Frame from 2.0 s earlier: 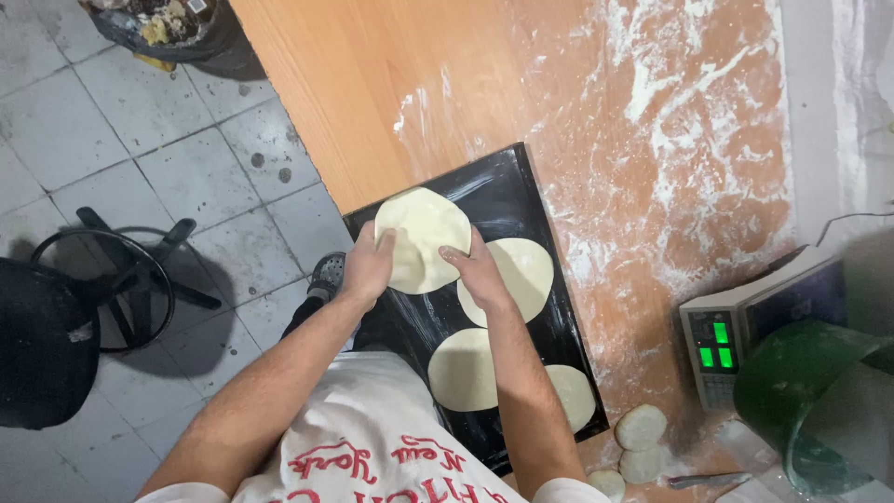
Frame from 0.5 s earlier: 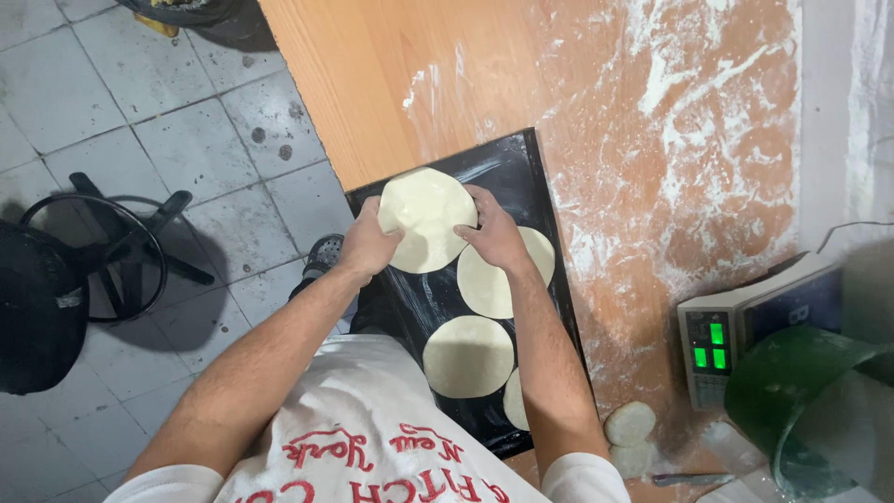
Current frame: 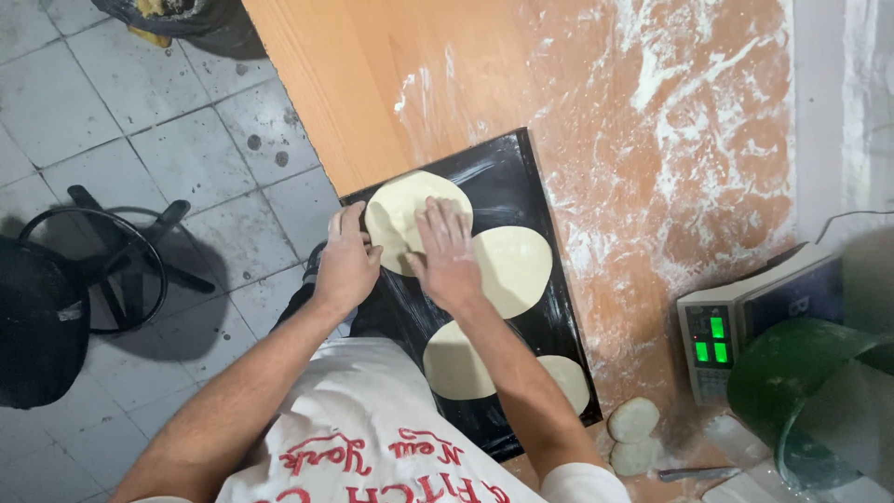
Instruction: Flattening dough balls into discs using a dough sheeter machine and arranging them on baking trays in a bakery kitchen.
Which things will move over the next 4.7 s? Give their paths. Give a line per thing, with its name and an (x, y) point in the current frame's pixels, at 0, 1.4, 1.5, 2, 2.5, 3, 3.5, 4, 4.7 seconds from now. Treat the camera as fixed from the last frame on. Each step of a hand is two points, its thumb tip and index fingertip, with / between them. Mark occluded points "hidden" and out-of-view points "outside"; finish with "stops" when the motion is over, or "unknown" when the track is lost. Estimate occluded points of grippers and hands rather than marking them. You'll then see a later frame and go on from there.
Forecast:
flat round dough disc: (418, 221) (459, 227) (462, 235) (423, 225) outside hidden hidden hidden hidden
black rectangular baking tray: (468, 296) (468, 296) (468, 296) (494, 314) (253, 210) outside hidden outside hidden
left hand: (379, 247)/(359, 203) (489, 285)/(509, 242) (483, 304)/(505, 264) (388, 266)/(404, 273) outside unknown
right hand: (407, 257)/(423, 210) (547, 448)/(551, 451) (566, 450)/(574, 462) (585, 460)/(579, 449) (491, 359)/(490, 344) (49, 305)/(120, 277) outside outside (82, 100)/(89, 87)

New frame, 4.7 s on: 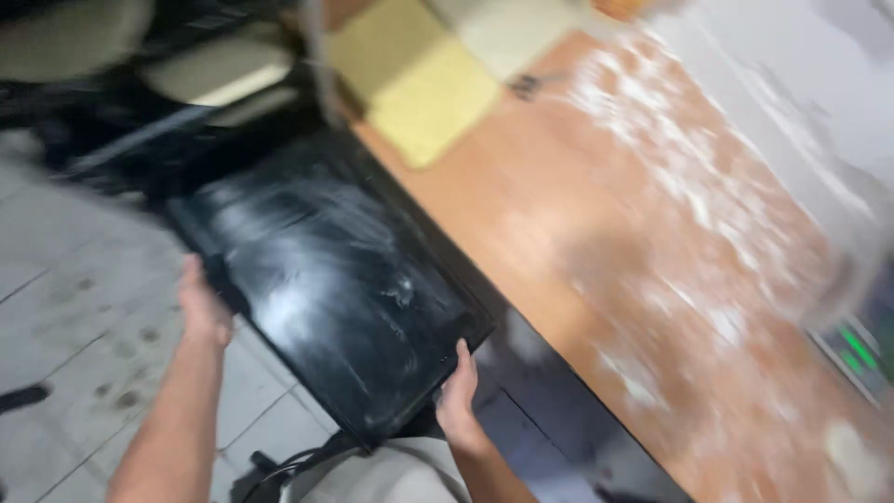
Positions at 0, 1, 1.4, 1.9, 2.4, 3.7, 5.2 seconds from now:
black rectangular baking tray: (328, 279) (562, 319) (702, 343) (702, 343) (702, 343) hidden hidden
left hand: (191, 256)/(216, 253) (498, 338)/(481, 351) (551, 369)/(522, 364) outside outside outside outside
right hand: (464, 342)/(453, 335) outside outside outside outside outside outside

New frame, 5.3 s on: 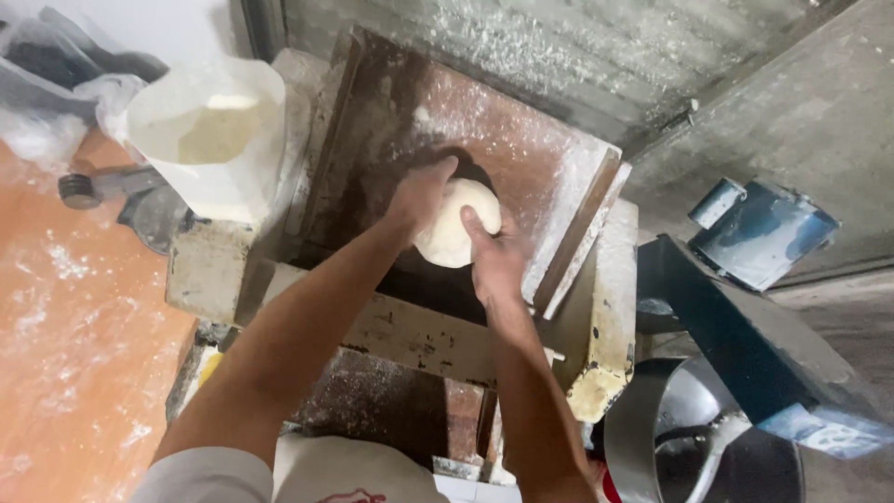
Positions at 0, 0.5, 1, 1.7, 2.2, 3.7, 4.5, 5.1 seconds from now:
round piece of dough: (455, 222) (446, 237) (454, 225) (439, 244) (443, 235) (442, 254) (431, 222) (376, 251)
left hand: (449, 161)/(457, 190) (453, 176)/(449, 206) (443, 167)/(446, 211) (446, 186)/(443, 216) (432, 170)/(440, 195) (441, 191)/(437, 213) (442, 156)/(415, 152) (291, 289)/(330, 272)
right hand: (461, 217)/(467, 206) (439, 229)/(454, 207) (455, 224)/(467, 205) (442, 237)/(457, 216) (441, 235)/(448, 221) (441, 247)/(450, 232) (434, 228)/(443, 213) (375, 420)/(361, 407)

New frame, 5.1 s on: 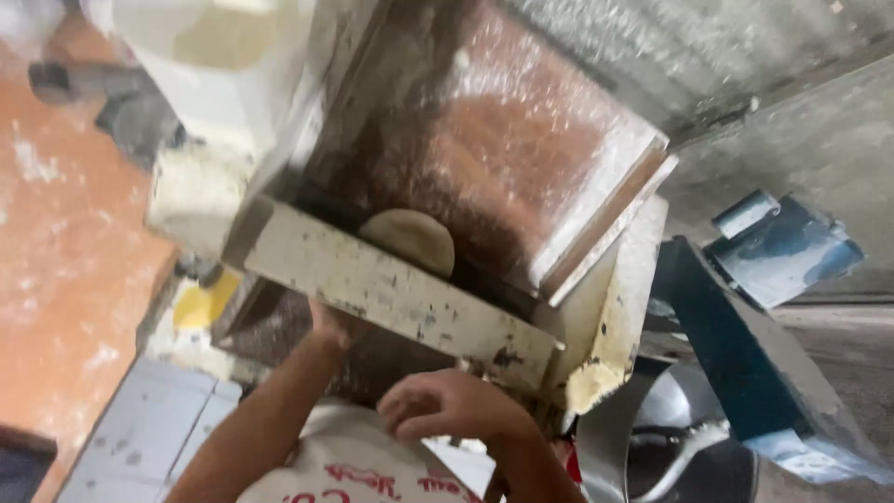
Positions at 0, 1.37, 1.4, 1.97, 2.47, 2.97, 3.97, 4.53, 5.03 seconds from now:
round piece of dough: (407, 247) (457, 208) (447, 218) (404, 284) (410, 380) (463, 199) (402, 301) (493, 181) (438, 199)
left hand: (318, 277)/(357, 262) (327, 296)/(351, 300) (323, 292)/(350, 293) (334, 279)/(369, 274) (321, 367)/(389, 342) (339, 339)/(346, 343) (334, 271)/(382, 275) (292, 265)/(344, 245) (333, 250)/(370, 249)
right hand: (402, 428)/(387, 411) (479, 196)/(488, 169) (472, 205)/(480, 177) (451, 314)/(430, 301) (458, 387)/(447, 353) (494, 177)/(500, 154) (445, 316)/(431, 287) (530, 167)/(537, 144) (455, 256)/(449, 233)

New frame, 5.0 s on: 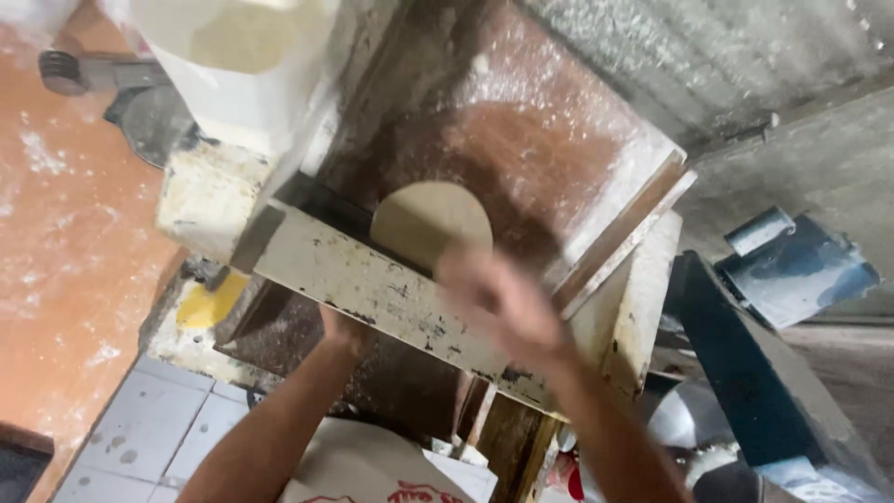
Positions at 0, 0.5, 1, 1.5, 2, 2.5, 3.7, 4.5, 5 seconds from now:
round piece of dough: (432, 233) (386, 318) outside outside outside outside outside outside outside
left hand: (319, 277)/(360, 272) (315, 293)/(365, 282) outside outside outside outside outside outside outside
right hand: (452, 297)/(445, 270) (466, 323)/(438, 305) outside/(255, 479) outside outside outside outside outside outside

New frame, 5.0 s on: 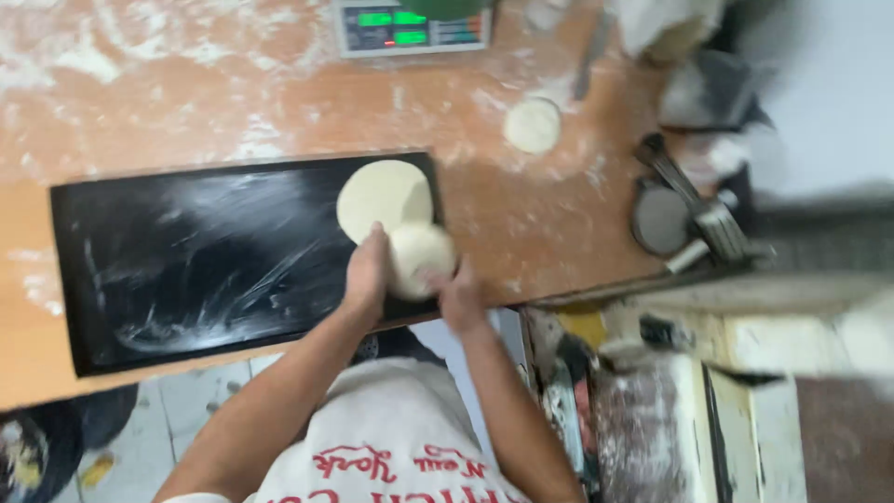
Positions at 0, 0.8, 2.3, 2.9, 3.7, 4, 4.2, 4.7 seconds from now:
round piece of dough: (419, 258) (767, 491) (666, 461) (646, 477) (676, 485) (670, 479) (685, 476) (688, 475)
left hand: (380, 235)/(394, 239) (815, 494)/(799, 468) (750, 459)/(714, 464) (717, 472)/(685, 480) (780, 499)/(728, 491) (779, 489)/(725, 478) (772, 484)/(719, 474) (776, 472)/(740, 482)
right hand: (428, 269)/(439, 245) outside outside/(732, 494) outside outside outside outside outside/(730, 492)

